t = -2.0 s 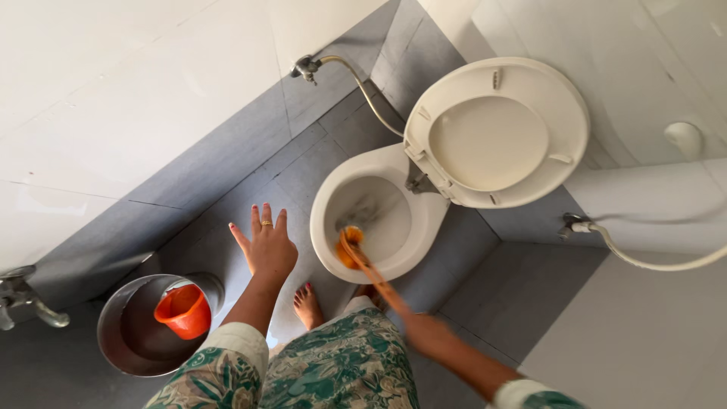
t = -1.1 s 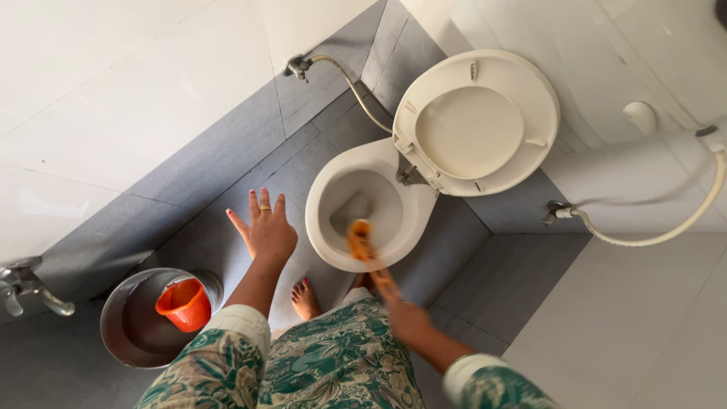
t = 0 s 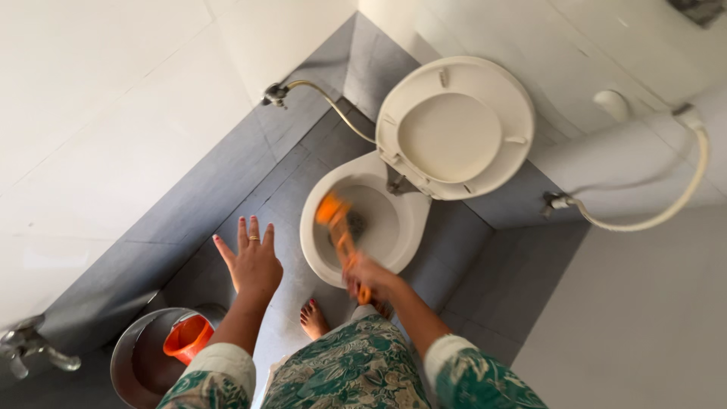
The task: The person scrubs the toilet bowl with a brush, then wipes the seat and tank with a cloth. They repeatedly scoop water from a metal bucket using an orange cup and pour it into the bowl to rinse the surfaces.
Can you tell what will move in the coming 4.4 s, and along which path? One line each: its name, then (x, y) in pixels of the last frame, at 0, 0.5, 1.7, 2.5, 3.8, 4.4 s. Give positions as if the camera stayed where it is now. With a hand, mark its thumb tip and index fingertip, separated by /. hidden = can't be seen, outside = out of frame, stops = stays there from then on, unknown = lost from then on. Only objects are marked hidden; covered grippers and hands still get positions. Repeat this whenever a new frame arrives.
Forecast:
orange toilet brush: (344, 244) (454, 275) (529, 218) stops
small grey patterned cloth: (696, 10) hidden hidden outside (295, 241) (299, 236)
left hand: (263, 253)/(268, 223) (324, 230)/(332, 204) (365, 196)/(368, 171) (367, 210)/(362, 180) (279, 290)/(265, 268) (276, 280)/(264, 258)
right hand: (351, 270)/(353, 263) (452, 351)/(460, 333) (521, 239)/(532, 225) outside (309, 243)/(308, 240) (323, 244)/(318, 238)

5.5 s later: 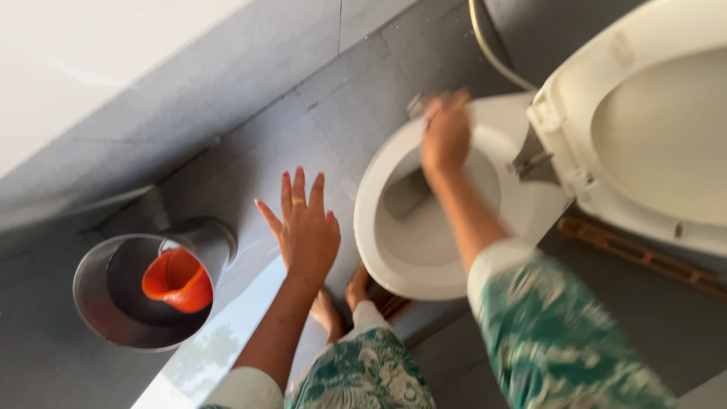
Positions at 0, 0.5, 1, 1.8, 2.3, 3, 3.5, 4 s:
small grey patterned cloth: (421, 106) (481, 108) (461, 113) (422, 136) (362, 277) (382, 270) (420, 286) (396, 274)
left hand: (328, 216)/(319, 176) (335, 203)/(325, 160) (321, 208)/(327, 159) (323, 206)/(318, 172) (297, 262)/(291, 226) (268, 294)/(266, 255) (315, 280)/(320, 246) (376, 284)/(383, 256)
right hand: (438, 100)/(448, 106) (479, 102)/(473, 111) (450, 115)/(457, 108) (412, 141)/(429, 143) (366, 297)/(369, 289) (386, 279)/(384, 267) (415, 298)/(414, 293) (408, 279)/(407, 277)

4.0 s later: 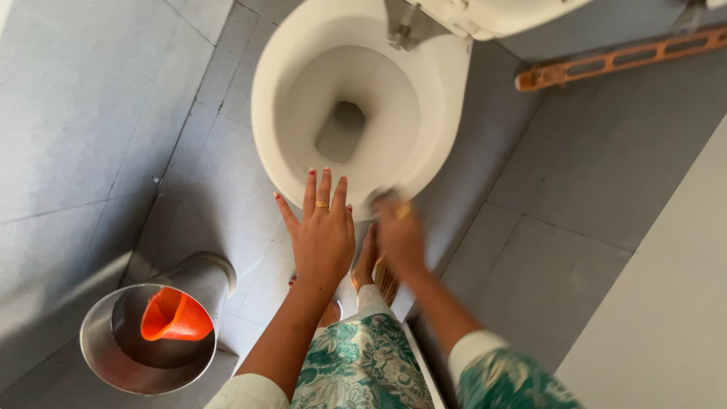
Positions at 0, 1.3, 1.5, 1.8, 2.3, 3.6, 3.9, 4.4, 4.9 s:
small grey patterned cloth: (384, 199) (456, 176) (472, 115) (466, 110) (452, 122) hidden (403, 195) (374, 179) hidden
left hand: (347, 210)/(342, 181) (468, 139)/(467, 113) (485, 128)/(487, 95) (479, 130)/(480, 96) (467, 134)/(468, 99) (311, 269)/(289, 243) (314, 269)/(290, 244) (301, 272)/(279, 245) (289, 270)/(271, 237)
right hand: (396, 198)/(397, 198) (456, 180)/(454, 171) (471, 123)/(471, 114) (467, 122)/(471, 117) (462, 129)/(452, 130) (447, 182)/(439, 182) (412, 196)/(412, 189) (378, 197)/(376, 184) (390, 214)/(388, 206)

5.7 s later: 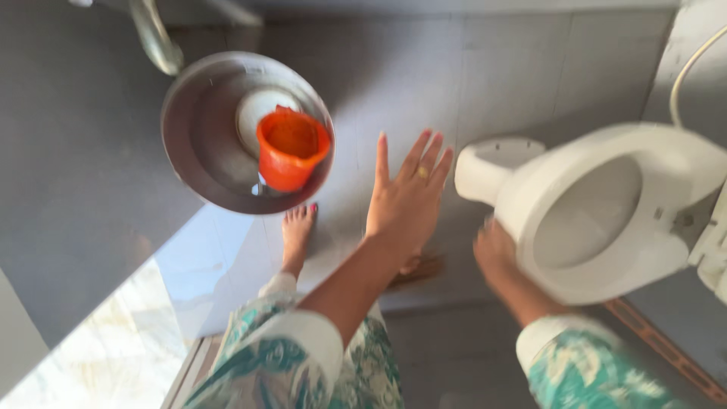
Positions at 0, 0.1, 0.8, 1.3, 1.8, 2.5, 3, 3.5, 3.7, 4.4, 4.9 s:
small grey patterned cloth: hidden hidden hidden (531, 115) (616, 79) (493, 160) (523, 221) (388, 159) (369, 156) (384, 190) (484, 244)
orange plastic cup: (292, 149) (292, 149) (292, 149) (292, 149) (292, 149) (292, 149) (292, 149) (292, 149) (292, 149) (258, 140) (430, 262)
left hand: (435, 188)/(447, 148) (441, 186)/(452, 147) (462, 188)/(471, 150) (541, 159)/(558, 119) (566, 140)/(580, 102) (532, 164)/(548, 127) (452, 174)/(459, 134) (277, 167)/(263, 127) (268, 160)/(264, 126) (241, 176)/(241, 174) (354, 254)/(358, 249)
right hand: (476, 228)/(484, 222) (493, 201)/(502, 181) (484, 218)/(489, 210) (548, 124)/(545, 121) (611, 94)/(612, 79) (486, 177)/(487, 167) (521, 232)/(528, 223) (391, 164)/(399, 154) (370, 163)/(379, 153) (384, 192)/(397, 179) (494, 244)/(496, 238)

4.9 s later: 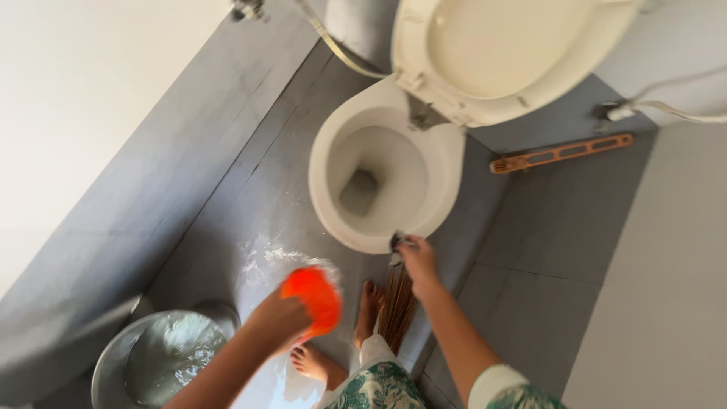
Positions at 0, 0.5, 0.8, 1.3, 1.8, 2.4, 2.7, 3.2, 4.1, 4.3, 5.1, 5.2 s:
small grey patterned cloth: (399, 247) (496, 166) (535, 187) (576, 223) outside outside hidden hidden hidden hidden hidden hidden
orange plastic cup: (310, 302) (489, 176) (488, 130) (591, 91) outside (193, 249) (178, 309) (224, 320) (248, 305) (350, 253) (432, 266) (457, 241)
left hand: (288, 333)/(292, 327) (466, 195)/(453, 182) (452, 163)/(441, 152) (593, 74)/(553, 63) outside (215, 258)/(204, 260) (216, 311)/(210, 314) (247, 330)/(249, 329) (248, 334)/(250, 313) (288, 245)/(294, 224) (403, 226)/(418, 227) (430, 203)/(447, 202)
right hand: (400, 242)/(406, 235) (500, 162)/(500, 153) (555, 193)/(552, 184) (604, 222)/(601, 214) outside (507, 58)/(522, 3) (289, 275)/(276, 238) (246, 311)/(249, 301) (277, 331)/(271, 317) (356, 268)/(364, 262) (442, 253)/(441, 252) (467, 220)/(462, 224)

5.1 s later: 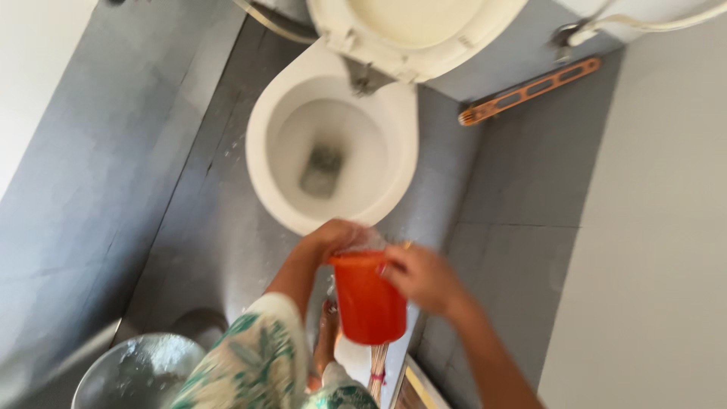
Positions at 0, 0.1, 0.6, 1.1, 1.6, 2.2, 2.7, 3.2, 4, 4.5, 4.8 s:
orange plastic cup: (369, 295) (383, 270) (408, 273) (215, 337) (200, 338) (205, 365) (261, 279) (247, 286) (268, 53) (170, 388) (208, 373)
left hand: (355, 234)/(372, 231) (378, 206)/(396, 201) (322, 202)/(335, 197) (216, 370)/(206, 344) (210, 347)/(202, 340) (209, 396)/(210, 381) (246, 291)/(249, 283) (229, 315)/(228, 309) (123, 32)/(168, 51) (186, 377)/(172, 379) (214, 369)/(204, 368)
right hand: (386, 270)/(387, 267) (401, 234)/(399, 238) (433, 257)/(434, 250) (227, 356)/(219, 342) (247, 306)/(242, 285) (295, 282)/(296, 265) (278, 212)/(267, 215) (297, 198)/(282, 197) outside (252, 318)/(249, 300) (242, 353)/(240, 336)

